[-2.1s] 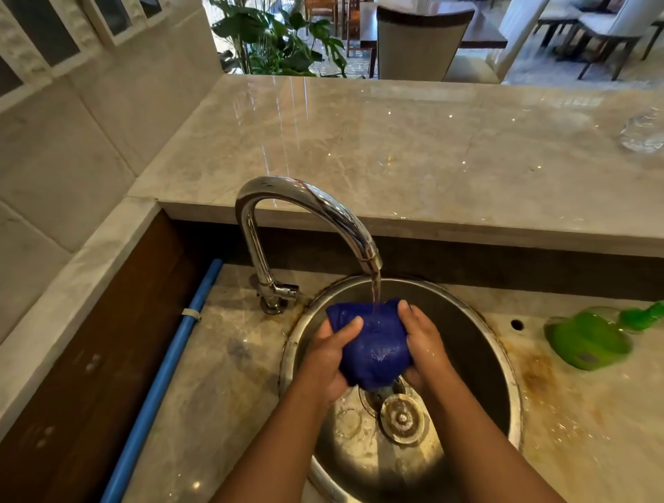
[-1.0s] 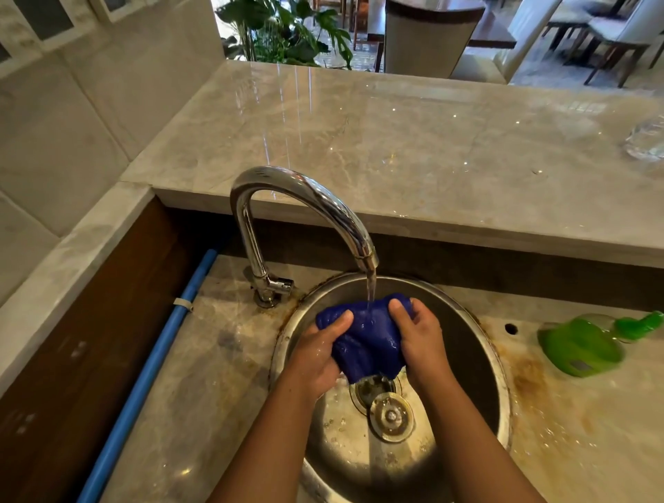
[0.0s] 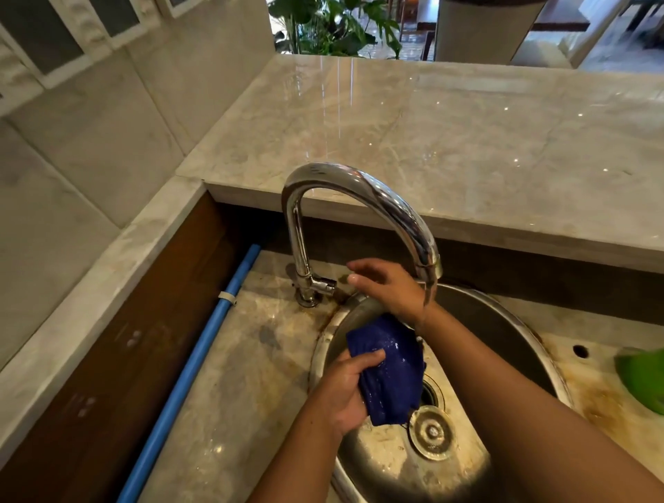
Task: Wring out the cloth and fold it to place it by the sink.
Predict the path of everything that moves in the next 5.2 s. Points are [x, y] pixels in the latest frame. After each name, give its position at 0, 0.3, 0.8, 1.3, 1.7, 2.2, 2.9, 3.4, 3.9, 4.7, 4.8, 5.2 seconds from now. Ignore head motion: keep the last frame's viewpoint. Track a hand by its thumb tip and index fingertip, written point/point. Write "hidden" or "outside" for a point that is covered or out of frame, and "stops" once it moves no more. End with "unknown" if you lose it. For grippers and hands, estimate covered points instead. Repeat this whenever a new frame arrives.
blue cloth: [390, 369] [383, 375] [375, 377] [367, 369] [397, 389] [445, 396] [459, 392] [473, 370] [488, 368] [545, 385] [559, 375] [566, 362]
left hand: [390, 360]/[391, 342] [383, 360]/[385, 341] [372, 364]/[372, 347] [366, 357]/[368, 341] [393, 377]/[397, 355] [441, 385]/[439, 348] [424, 366]/[431, 344] [422, 361]/[432, 313] [419, 337]/[452, 330] [553, 380]/[607, 368] [573, 368]/[646, 327] [578, 318]/[528, 263]
right hand: [348, 279]/[346, 266] [329, 294]/[330, 275] [331, 290]/[325, 281] [331, 274]/[326, 285] [426, 305]/[396, 324] [494, 368]/[454, 360] [502, 371]/[488, 353] [517, 387]/[505, 339] [542, 382]/[521, 343] [574, 416]/[526, 340] [549, 425]/[515, 345] [535, 352]/[514, 326]

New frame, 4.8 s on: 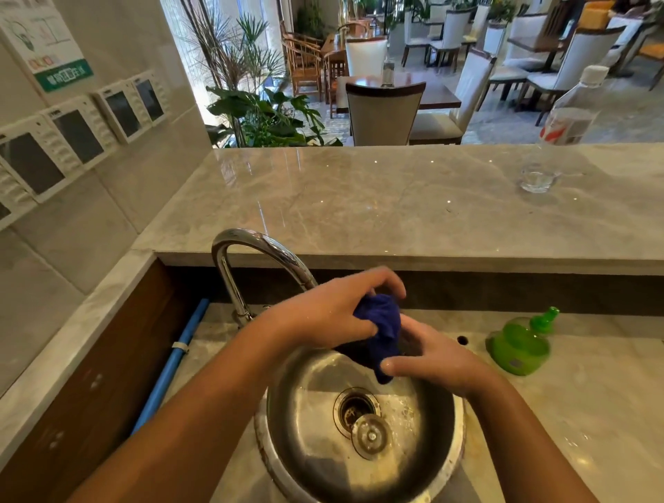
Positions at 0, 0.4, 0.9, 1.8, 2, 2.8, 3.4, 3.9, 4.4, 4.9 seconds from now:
blue cloth: [379, 334] [384, 326] [391, 336] [358, 291] [351, 294] [351, 291] [352, 287] [373, 308] [356, 274] [356, 298]
left hand: [378, 326]/[405, 295] [378, 298]/[363, 273] [391, 315]/[405, 311] [374, 221]/[389, 235] [368, 228]/[378, 245] [364, 240]/[365, 254] [366, 233]/[364, 249] [400, 233]/[390, 256] [370, 215]/[369, 234] [370, 250]/[373, 261]
right hand: [379, 366]/[365, 325] [364, 323]/[358, 312] [369, 333]/[362, 325] unknown

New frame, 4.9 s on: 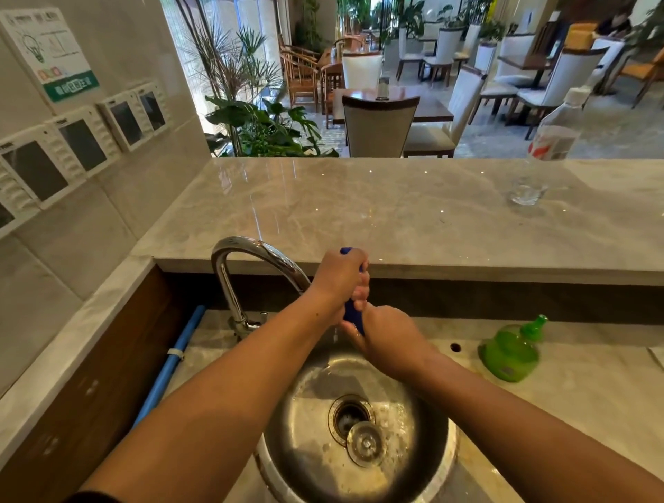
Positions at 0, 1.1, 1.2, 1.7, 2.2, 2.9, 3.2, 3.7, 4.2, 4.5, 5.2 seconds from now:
blue cloth: [353, 306] [358, 328] [345, 333] [283, 414] [260, 469] [252, 448] [255, 441] [272, 450] [261, 427] [250, 460] outside
left hand: [367, 259]/[369, 269] [346, 245]/[366, 270] [324, 255]/[353, 275] [259, 358]/[289, 338] [243, 419]/[265, 398] [190, 380]/[215, 379] [206, 362]/[209, 342] [243, 426]/[263, 412] [214, 385]/[225, 390] [222, 395]/[232, 400] [160, 489]/[152, 493]
right hand: [336, 320]/[349, 322] [349, 329]/[350, 325] [337, 351]/[346, 333] [276, 427]/[281, 415] [274, 429]/[271, 427] [295, 385]/[289, 394] [299, 365]/[295, 371] [302, 367]/[298, 372] [301, 378]/[288, 379] [283, 395]/[241, 414] [233, 465]/[243, 463]

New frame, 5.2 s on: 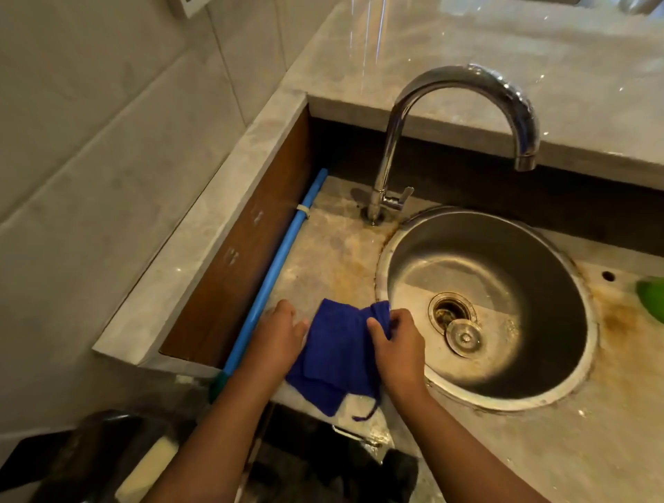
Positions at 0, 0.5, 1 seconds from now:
blue cloth: [338, 353] [349, 356] [350, 358]
left hand: [303, 320]/[294, 320] [342, 350]/[339, 310] [335, 342]/[330, 301]
right hand: [372, 318]/[381, 320] [346, 367]/[369, 327] [460, 345]/[459, 326]

